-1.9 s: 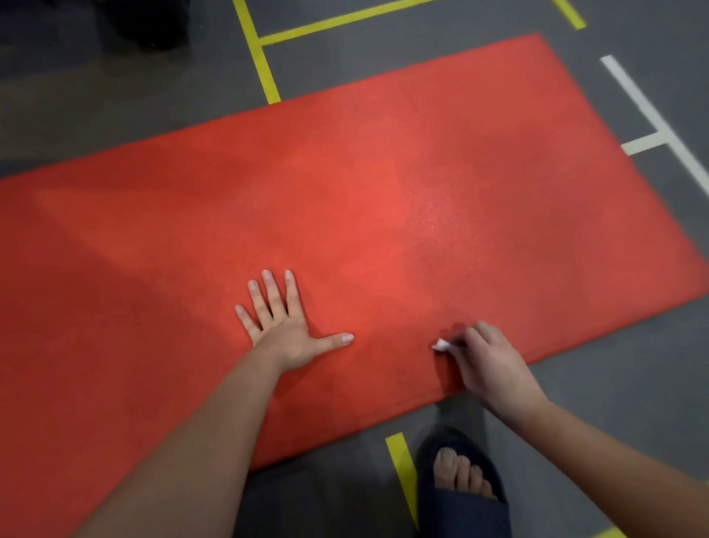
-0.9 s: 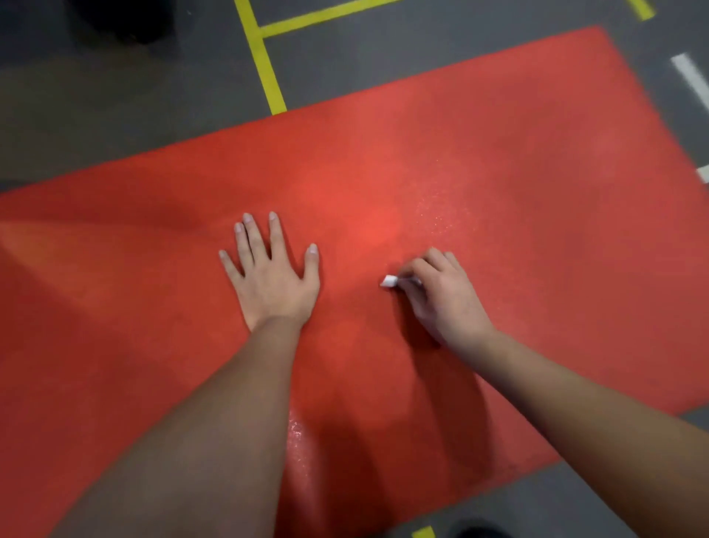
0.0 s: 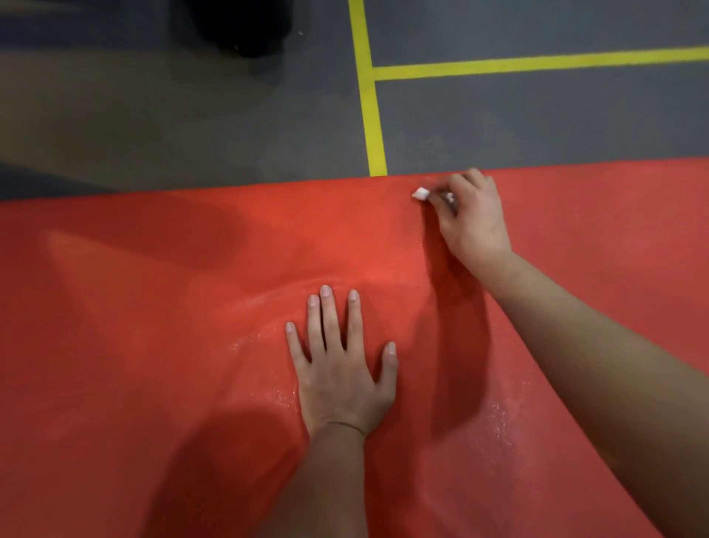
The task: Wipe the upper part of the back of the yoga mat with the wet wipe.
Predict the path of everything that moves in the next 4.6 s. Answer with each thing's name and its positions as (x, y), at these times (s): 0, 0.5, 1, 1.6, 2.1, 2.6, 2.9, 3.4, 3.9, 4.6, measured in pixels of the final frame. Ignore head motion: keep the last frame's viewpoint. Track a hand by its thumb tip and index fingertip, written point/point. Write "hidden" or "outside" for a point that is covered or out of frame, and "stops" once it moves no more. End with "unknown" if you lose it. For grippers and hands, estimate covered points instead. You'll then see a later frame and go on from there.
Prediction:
small crumpled white wet wipe: (424, 195) (456, 224) (473, 289) (489, 367) outside outside outside (538, 441) (496, 325) (477, 244)
left hand: (385, 345)/(346, 296) (385, 345)/(346, 295) (383, 344)/(345, 295) (403, 346)/(352, 292) (450, 504)/(398, 417) (451, 510)/(394, 418) (442, 466)/(389, 420) (389, 334)/(352, 298) (392, 333)/(352, 298) (388, 328)/(350, 295)
right hand: (430, 194)/(433, 197) (467, 229)/(469, 230) (485, 293)/(483, 291) (497, 372)/(499, 372) outside outside outside (548, 443)/(547, 440) (508, 329)/(507, 328) (486, 243)/(487, 248)

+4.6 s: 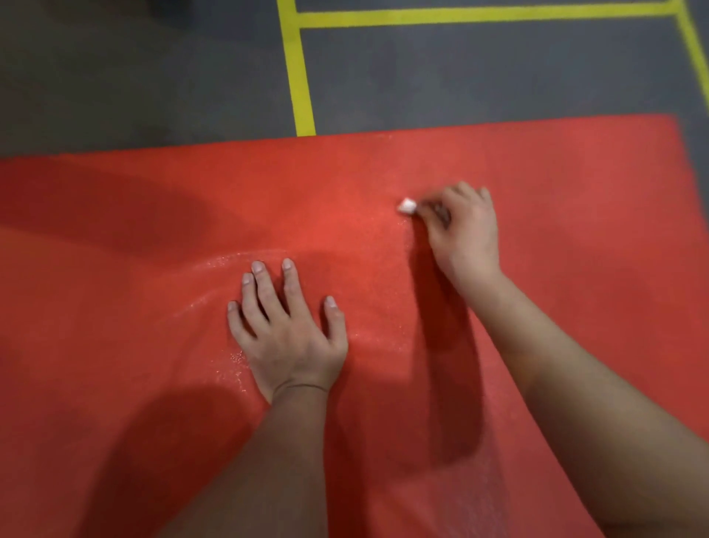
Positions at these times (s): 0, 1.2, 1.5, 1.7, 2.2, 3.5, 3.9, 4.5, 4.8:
small crumpled white wet wipe: (409, 206) (458, 258) (480, 345) (492, 384) (520, 508) outside outside (525, 465) (518, 413)
left hand: (319, 298)/(277, 266) (328, 296)/(279, 268) (352, 297)/(281, 265) (350, 319)/(292, 277) outside/(386, 454) outside outside/(408, 526) (404, 311)/(378, 267) (406, 286)/(382, 235)
right hand: (417, 206)/(419, 211) (467, 259)/(465, 260) (493, 352)/(492, 353) (504, 389)/(499, 387) (538, 518)/(531, 511) outside outside (534, 479)/(535, 476) (527, 422)/(529, 418)

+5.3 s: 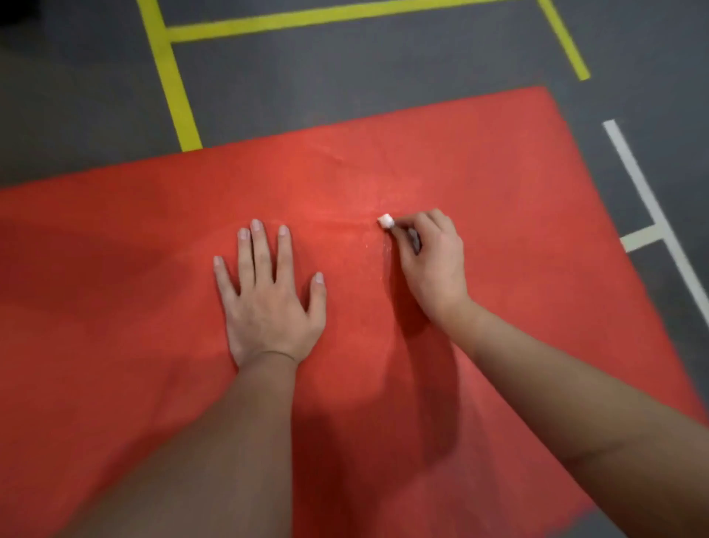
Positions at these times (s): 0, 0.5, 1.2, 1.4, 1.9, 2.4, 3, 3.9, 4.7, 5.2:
small crumpled white wet wipe: (387, 222) (342, 113) (360, 109) (370, 159) (400, 250) (423, 344) (429, 347) (508, 466) (513, 414) (514, 412)
left hand: (313, 275)/(275, 229) (312, 274)/(273, 227) (314, 274)/(276, 225) (314, 275)/(276, 226) (314, 272)/(272, 224) (315, 270)/(274, 221) (362, 382)/(321, 334) (362, 383)/(324, 335) (362, 382)/(322, 338) (350, 280)/(323, 231)
right hand: (398, 227)/(401, 232) (345, 111)/(357, 127) (365, 109)/(372, 121) (381, 163)/(380, 168) (412, 256)/(409, 260) (433, 350)/(430, 354) (440, 357)/(438, 350) (509, 472)/(510, 494) (512, 416)/(505, 432) (520, 416)/(509, 435)

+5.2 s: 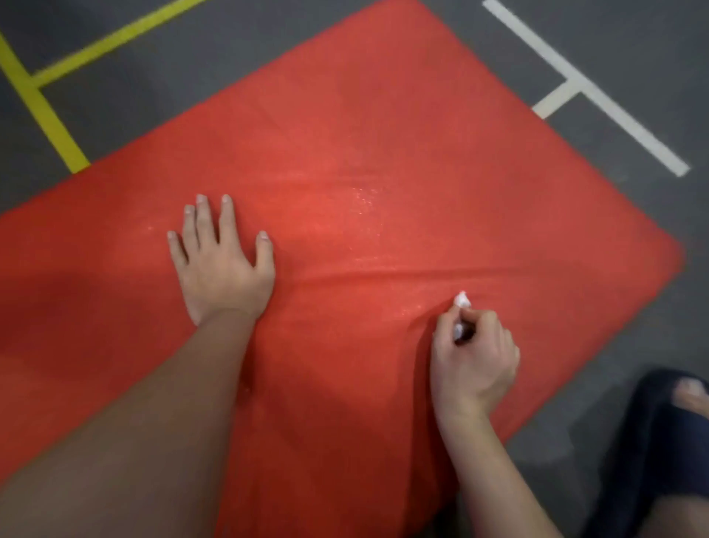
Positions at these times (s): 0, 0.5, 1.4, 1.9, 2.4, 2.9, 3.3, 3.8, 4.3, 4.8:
small crumpled white wet wipe: (461, 306) (373, 217) (256, 86) (265, 58) (316, 109) (393, 187) (439, 226) (501, 285) (563, 296) (493, 240)
left hand: (258, 236)/(217, 200) (258, 234)/(216, 198) (258, 236)/(218, 199) (259, 237)/(218, 201) (257, 235)/(217, 200) (261, 234)/(219, 202) (306, 282)/(263, 280) (333, 288)/(267, 281) (284, 226)/(253, 224) (292, 216)/(253, 189)
right hand: (468, 308)/(463, 330) (373, 210)/(375, 233) (258, 75)/(273, 95) (272, 52)/(284, 69) (319, 104)/(328, 120) (396, 184)/(401, 198) (445, 221)/(448, 232) (505, 285)/(510, 297) (574, 291)/(568, 308) (496, 234)/(492, 256)

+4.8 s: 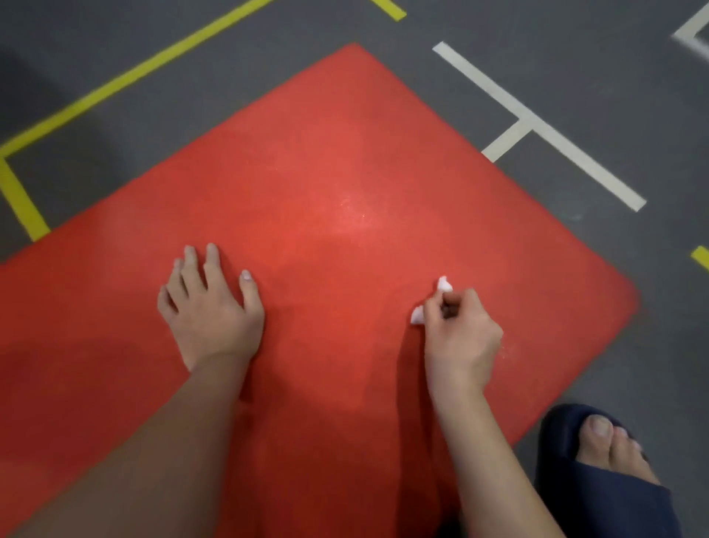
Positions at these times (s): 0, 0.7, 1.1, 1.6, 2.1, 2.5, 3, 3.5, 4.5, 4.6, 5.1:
small crumpled white wet wipe: (440, 292) (309, 159) (248, 132) (246, 103) (286, 121) (344, 177) (402, 249) (492, 339) (473, 276) (496, 305) (416, 230)
left hand: (240, 276)/(203, 251) (239, 276)/(203, 251) (239, 276)/(203, 252) (240, 275)/(204, 250) (238, 274)/(201, 251) (238, 273)/(201, 251) (241, 273)/(203, 252) (309, 272)/(275, 241) stops
right hand: (442, 286)/(441, 308) (308, 159)/(307, 171) (257, 138)/(260, 144) (257, 97)/(262, 104) (299, 115)/(297, 121) (352, 168)/(351, 178) (410, 243)/(404, 250) (504, 325)/(496, 334) (487, 266)/(482, 270) (502, 290)/(495, 294) (423, 210)/(419, 217)

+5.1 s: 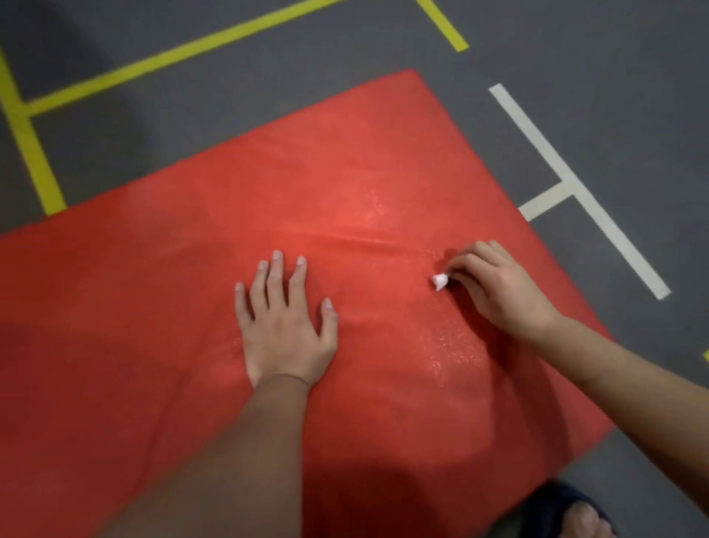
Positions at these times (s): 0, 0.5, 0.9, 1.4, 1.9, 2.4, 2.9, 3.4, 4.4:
small crumpled white wet wipe: (441, 282) (370, 187) (326, 91) (386, 160) (451, 260) (518, 349) (584, 421) (521, 319) (363, 96)
left hand: (322, 302)/(293, 263) (320, 301)/(292, 260) (321, 300)/(293, 259) (320, 299)/(291, 260) (320, 299)/(292, 259) (324, 302)/(294, 262) (325, 304)/(292, 263) (324, 303)/(305, 253) (324, 306)/(306, 253)
right hand: (453, 265)/(447, 269) (379, 177)/(379, 182) (338, 87)/(341, 90) (396, 154)/(392, 158) (463, 248)/(455, 253) (534, 336)/(523, 339) (602, 420)/(589, 411) (539, 310)/(528, 311) (374, 93)/(376, 100)

